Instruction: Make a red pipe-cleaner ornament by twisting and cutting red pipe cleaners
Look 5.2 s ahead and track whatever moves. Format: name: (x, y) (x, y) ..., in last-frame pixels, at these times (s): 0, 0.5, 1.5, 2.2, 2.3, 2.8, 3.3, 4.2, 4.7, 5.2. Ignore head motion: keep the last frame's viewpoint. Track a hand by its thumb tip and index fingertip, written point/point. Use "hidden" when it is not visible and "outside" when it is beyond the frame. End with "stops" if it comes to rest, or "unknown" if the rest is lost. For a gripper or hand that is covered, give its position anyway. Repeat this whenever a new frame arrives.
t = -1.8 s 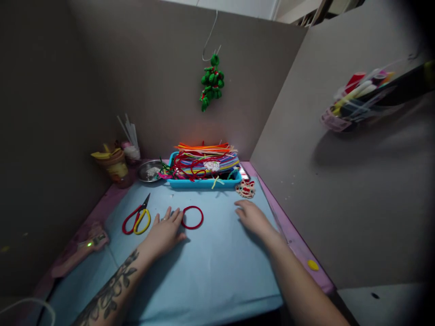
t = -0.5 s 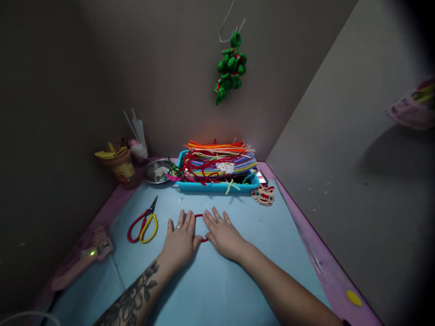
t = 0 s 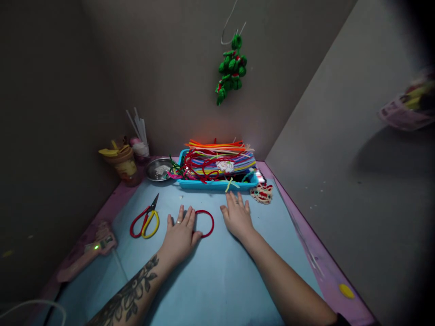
red pipe-cleaner ring: (203, 224) (201, 223) (200, 224) (194, 229) (193, 227) (195, 231) (195, 235) stops
left hand: (198, 230)/(196, 210) (201, 231)/(197, 211) (194, 218)/(194, 209) (192, 216)/(192, 222) (191, 216)/(191, 222) (192, 216)/(193, 221) (193, 218)/(194, 223) (190, 217)/(192, 216) (191, 219)/(192, 220) (190, 223)/(192, 226)
right hand: (221, 207)/(223, 195) (208, 227)/(200, 211) (201, 211)/(201, 211) (197, 216)/(197, 221) (197, 216)/(196, 217) (198, 216)/(198, 220) (198, 218)/(197, 222) (198, 217)/(197, 221) (197, 218)/(195, 222) (198, 223)/(193, 225)

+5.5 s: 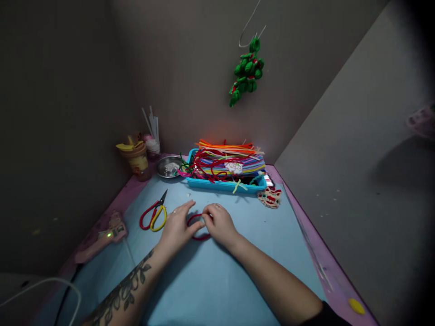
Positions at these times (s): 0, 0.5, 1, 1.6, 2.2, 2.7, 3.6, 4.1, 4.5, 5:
red pipe-cleaner ring: (199, 226) (200, 219) (198, 219) (204, 211) (196, 213) (195, 211) (196, 201) (195, 200) (197, 201) (195, 205)
left hand: (199, 220)/(197, 208) (191, 212)/(190, 202) (191, 219)/(191, 210) (198, 212)/(199, 211) (188, 205)/(189, 209) (182, 204)/(188, 203) (189, 208)/(187, 206) (190, 208)/(188, 206) (191, 207)/(191, 209) (184, 203)/(187, 205)
right hand: (205, 215)/(203, 217) (213, 206)/(211, 204) (205, 211)/(207, 213) (213, 198)/(214, 204) (205, 205)/(201, 206) (204, 206)/(201, 207) (206, 205)/(206, 209) (208, 204)/(204, 208) (205, 208)/(203, 209) (204, 209)/(203, 211)

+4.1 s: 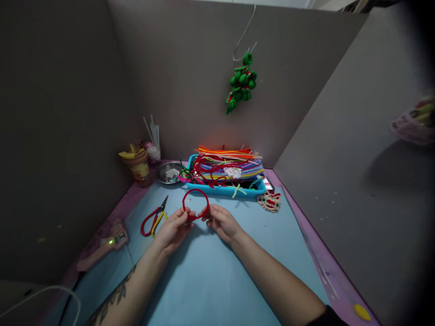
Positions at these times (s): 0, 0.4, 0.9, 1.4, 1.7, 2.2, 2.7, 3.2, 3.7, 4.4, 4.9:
red pipe-cleaner ring: (196, 205) (197, 206) (196, 210) (197, 209) (198, 211) (201, 216) (202, 219) (202, 223) (197, 208) (201, 237) (201, 240)
left hand: (191, 213)/(189, 211) (192, 212)/(192, 214) (185, 208)/(188, 211) (186, 209)/(187, 212) (189, 211)/(186, 216) (191, 213)/(190, 218) (191, 214)/(191, 220) (193, 215)/(192, 222) (189, 210)/(187, 213) (193, 221)/(194, 214) (201, 248)/(198, 219)
right hand: (208, 209)/(205, 213) (205, 212)/(204, 214) (205, 214)/(204, 216) (205, 215)/(203, 217) (208, 209)/(205, 212) (211, 207)/(209, 214) (211, 209)/(211, 217) (211, 209)/(212, 217) (206, 213)/(205, 215) (206, 227)/(204, 221) (208, 230)/(204, 225)

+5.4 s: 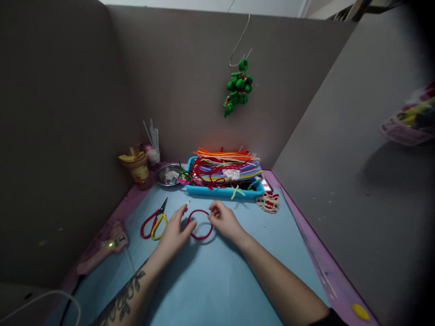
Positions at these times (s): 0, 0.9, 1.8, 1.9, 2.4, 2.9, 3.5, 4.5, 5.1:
red pipe-cleaner ring: (200, 225) (197, 219) (202, 221) (204, 223) (203, 239) (203, 231) stops
red pipe cleaner: hidden hidden hidden hidden hidden hidden hidden (208, 160) (181, 213)
left hand: (196, 222)/(190, 207) (192, 215)/(192, 208) (193, 220)/(196, 215) (197, 222)/(196, 215) (203, 251)/(206, 221) (206, 245)/(208, 217) (199, 244)/(205, 218) (196, 223)/(201, 216) (188, 213)/(189, 215)
right hand: (210, 218)/(210, 212) (204, 217)/(202, 209) (209, 215)/(208, 210) (207, 218)/(208, 213) (212, 214)/(209, 214) (199, 175)/(196, 178) (199, 145)/(196, 153) (219, 161)/(217, 154) (201, 222)/(199, 225)

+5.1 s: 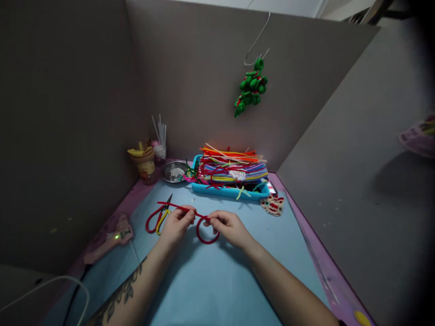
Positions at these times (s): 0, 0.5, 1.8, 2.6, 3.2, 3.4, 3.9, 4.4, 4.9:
red pipe cleaner: (188, 210) (189, 213) (196, 210) (198, 203) (201, 199) (200, 199) (195, 202) (188, 208) (185, 217)
left hand: (195, 210)/(196, 212) (198, 213)/(200, 215) (169, 197)/(171, 195) (156, 193)/(158, 191) (159, 196)/(158, 195) (157, 195)/(156, 193) (189, 204)/(188, 199) (184, 200)/(185, 201) (180, 203)/(179, 201)
right hand: (208, 220)/(206, 223) (212, 222)/(211, 228) (215, 218)/(214, 221) (237, 211)/(234, 203) (241, 201)/(243, 199) (241, 200)/(244, 198) (227, 207)/(229, 205) (219, 223)/(216, 221) (234, 172)/(234, 177)

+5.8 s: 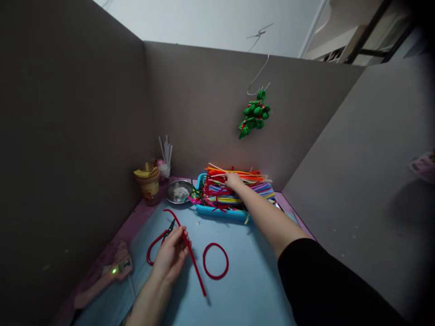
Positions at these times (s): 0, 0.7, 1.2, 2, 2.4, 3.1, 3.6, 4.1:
red pipe cleaner: (188, 244) (188, 245) (188, 245) (189, 248) (189, 247) (193, 248) (203, 247) (204, 257)
red pipe cleaner: hidden hidden hidden (229, 152) (239, 165) (232, 195) (219, 231) (207, 247)
left hand: (183, 231)/(184, 228) (183, 231)/(185, 228) (184, 231)/(185, 229) (186, 232)/(186, 230) (184, 231)/(186, 230) (188, 230)/(190, 229) (206, 242)/(205, 244) (210, 243)/(210, 247)
right hand: (225, 182)/(223, 181) (227, 179)/(226, 177) (223, 176)/(223, 176) (227, 150)/(225, 152) (230, 157)/(231, 159) (226, 190)/(228, 193) (212, 217)/(215, 218) (208, 231)/(210, 238)

